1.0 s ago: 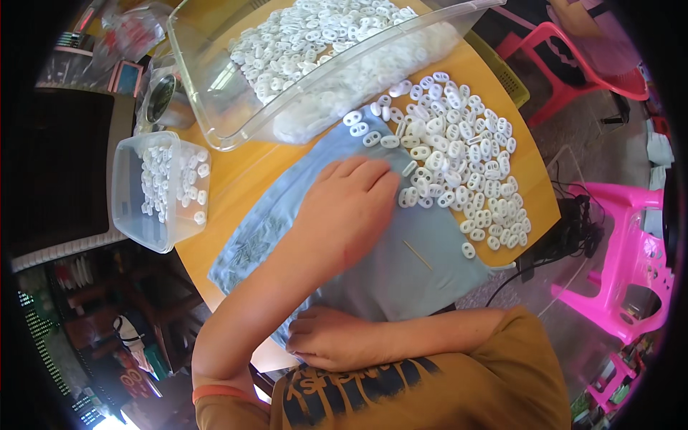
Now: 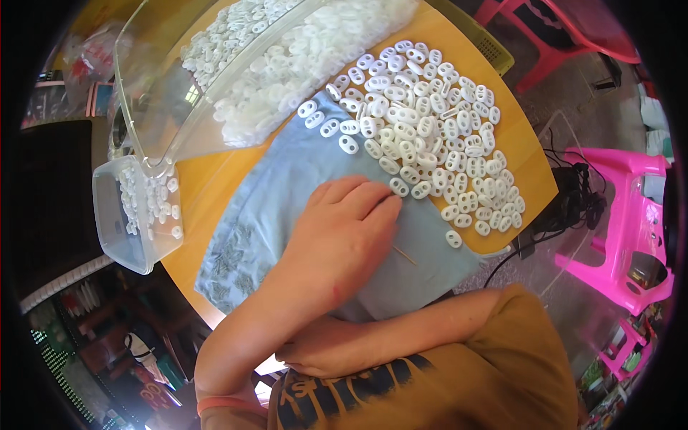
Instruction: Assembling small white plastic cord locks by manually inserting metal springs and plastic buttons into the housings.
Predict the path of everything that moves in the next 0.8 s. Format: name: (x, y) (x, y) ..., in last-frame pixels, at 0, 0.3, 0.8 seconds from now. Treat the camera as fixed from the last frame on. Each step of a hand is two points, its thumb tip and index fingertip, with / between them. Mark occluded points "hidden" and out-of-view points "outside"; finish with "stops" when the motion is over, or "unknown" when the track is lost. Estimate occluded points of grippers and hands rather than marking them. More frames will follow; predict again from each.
left hand: (378, 224)/(394, 197) (383, 203)/(397, 171) (295, 290)/(296, 264)

